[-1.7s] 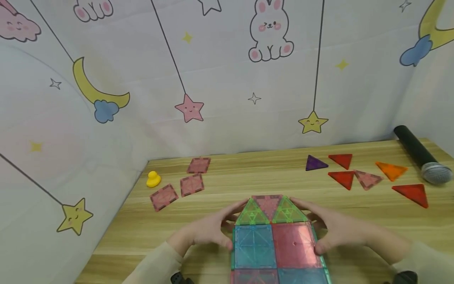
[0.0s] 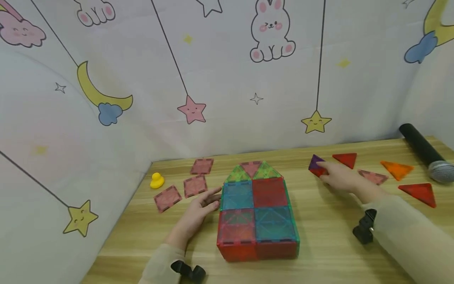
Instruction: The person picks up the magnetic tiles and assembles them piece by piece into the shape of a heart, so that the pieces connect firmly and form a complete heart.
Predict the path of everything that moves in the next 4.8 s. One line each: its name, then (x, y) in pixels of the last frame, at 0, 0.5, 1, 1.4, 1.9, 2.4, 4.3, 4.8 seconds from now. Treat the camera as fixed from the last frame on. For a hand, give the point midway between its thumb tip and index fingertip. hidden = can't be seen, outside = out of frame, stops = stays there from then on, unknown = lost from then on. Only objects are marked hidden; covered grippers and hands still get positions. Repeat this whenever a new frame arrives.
square magnetic tile box: (256, 216) (256, 216) (256, 216) (256, 216) (255, 217) (256, 213) (253, 201) (253, 201)
green and pink trapezoid tile block: (253, 171) (253, 171) (253, 171) (253, 171) (252, 171) (254, 169) (254, 160) (254, 160)
purple triangle tile: (316, 163) (319, 179) (323, 186) (321, 196) (317, 209) (320, 204) (321, 219) (322, 219)
red triangle tile: (319, 172) (328, 194) (331, 200) (330, 211) hidden hidden (327, 250) (327, 250)
red triangle tile: (346, 159) (346, 159) (338, 160) (328, 186) (320, 193) (319, 191) (317, 206) (318, 205)
red triangle tile: (420, 192) (420, 192) (420, 192) (420, 192) (420, 192) (420, 192) (420, 192) (383, 190)
left hand: (217, 193) (217, 194) (215, 193) (216, 193) (224, 197) (245, 221) (326, 219) (326, 220)
right hand: (312, 170) (320, 189) (323, 173) (317, 203) (310, 210) (314, 203) (356, 191) (377, 193)

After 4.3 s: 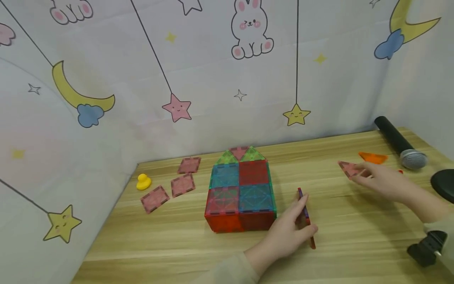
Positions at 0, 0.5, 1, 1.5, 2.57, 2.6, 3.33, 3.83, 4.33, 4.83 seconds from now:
pink triangle tile: (349, 169) (349, 169) (349, 169) (329, 183) (335, 204) stops
orange triangle tile: (373, 158) (373, 158) (351, 165) (330, 172) (325, 192) (325, 192) (329, 195) stops
red triangle tile: (400, 172) (358, 176) (354, 179) (345, 198) (343, 229) stops
left hand: (308, 206) (308, 207) (309, 209) (309, 209) (309, 210) (309, 210) (310, 211) (315, 219) (182, 173) (184, 191)
right hand: (335, 179) (354, 180) unknown

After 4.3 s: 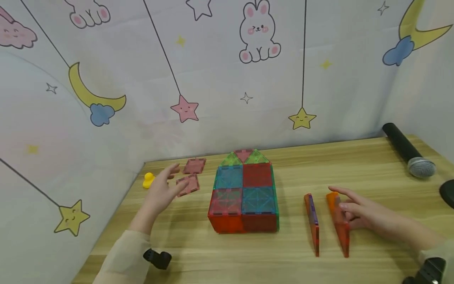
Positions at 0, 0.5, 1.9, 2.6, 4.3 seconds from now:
red triangle tile: (315, 237) (315, 237) (315, 237) hidden (302, 250)
pink square tile: (189, 185) (188, 192) (315, 177) (321, 198) (320, 197)
left hand: (187, 173) (189, 191) (294, 201) (316, 223) (304, 216)
right hand: (327, 193) (328, 194) (308, 177) (313, 188) (315, 188)

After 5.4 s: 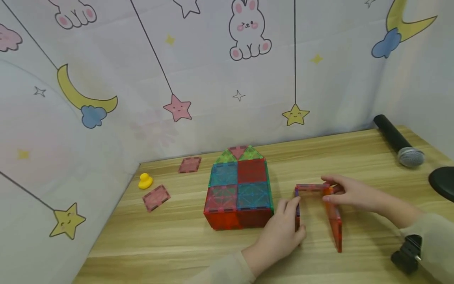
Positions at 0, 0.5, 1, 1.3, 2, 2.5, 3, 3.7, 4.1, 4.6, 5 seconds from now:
pink square tile: (156, 197) (156, 197) (158, 196) (162, 201) (256, 193) (283, 201) (316, 201) (314, 200) stops
pink square tile: (189, 165) (189, 165) (189, 165) (189, 165) (189, 165) (189, 165) (189, 165) (191, 169) (181, 188) (201, 173) (270, 211)
left hand: (296, 209) (267, 224) (163, 195) (162, 200) (249, 192) (260, 191) (186, 169) (192, 176) (180, 190) (200, 181) (262, 216)
right hand: (316, 186) (324, 185) (329, 186) (328, 186) (282, 186) (277, 198) (308, 199) (310, 200) (313, 193) (301, 181) (282, 191)

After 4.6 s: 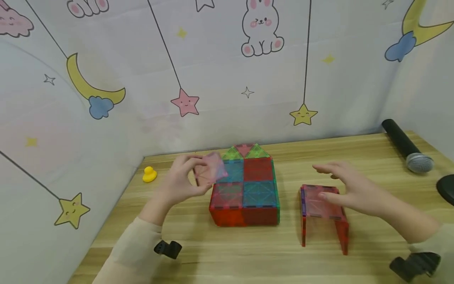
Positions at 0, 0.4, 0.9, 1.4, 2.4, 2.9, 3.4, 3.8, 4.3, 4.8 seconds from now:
purple triangle tile: (303, 202) (303, 202) (303, 202) (303, 202) hidden hidden hidden hidden (327, 199) (330, 199)
pink square tile: (322, 201) (322, 201) (322, 201) (322, 201) (326, 200) (330, 201) (344, 212) (342, 211) (344, 211) (346, 217)
pink square tile: (210, 169) (279, 209) (302, 217) (320, 231) (326, 235) (315, 230) (326, 234) (315, 223) stops
left hand: (206, 177) (269, 215) (283, 200) (299, 214) (308, 212) (311, 210) (325, 217) (314, 218) stops
right hand: (309, 181) (290, 190) (309, 199) (329, 215) (332, 209) unknown

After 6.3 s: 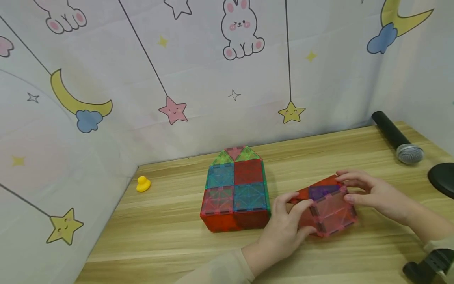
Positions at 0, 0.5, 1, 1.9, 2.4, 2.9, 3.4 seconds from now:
square magnetic tile box: (235, 194) (235, 194) (235, 194) (235, 194) (235, 194) (238, 194) (256, 192)
green and pink trapezoid tile block: (235, 154) (235, 154) (235, 154) (235, 154) (235, 154) (232, 155) (229, 161)
purple triangle tile: (322, 192) (324, 194) (324, 195) (317, 193) (302, 182) (283, 178) (287, 158)
red triangle tile: (304, 196) (304, 196) (304, 197) (300, 202) (292, 195) (279, 192) (294, 169)
red triangle tile: (326, 181) (327, 182) (328, 182) (313, 177) (292, 170) (272, 168) (272, 156)
pink square tile: (334, 213) (335, 215) (334, 217) (327, 208) (313, 190) hidden hidden
pink square tile: (307, 219) (308, 218) (309, 217) (304, 220) (299, 213) (285, 208) hidden
left hand: (308, 215) (311, 213) (311, 210) (290, 206) (214, 181) (214, 187) unknown
right hand: (334, 186) (335, 188) (335, 189) (323, 189) (305, 186) (283, 181) (299, 171)

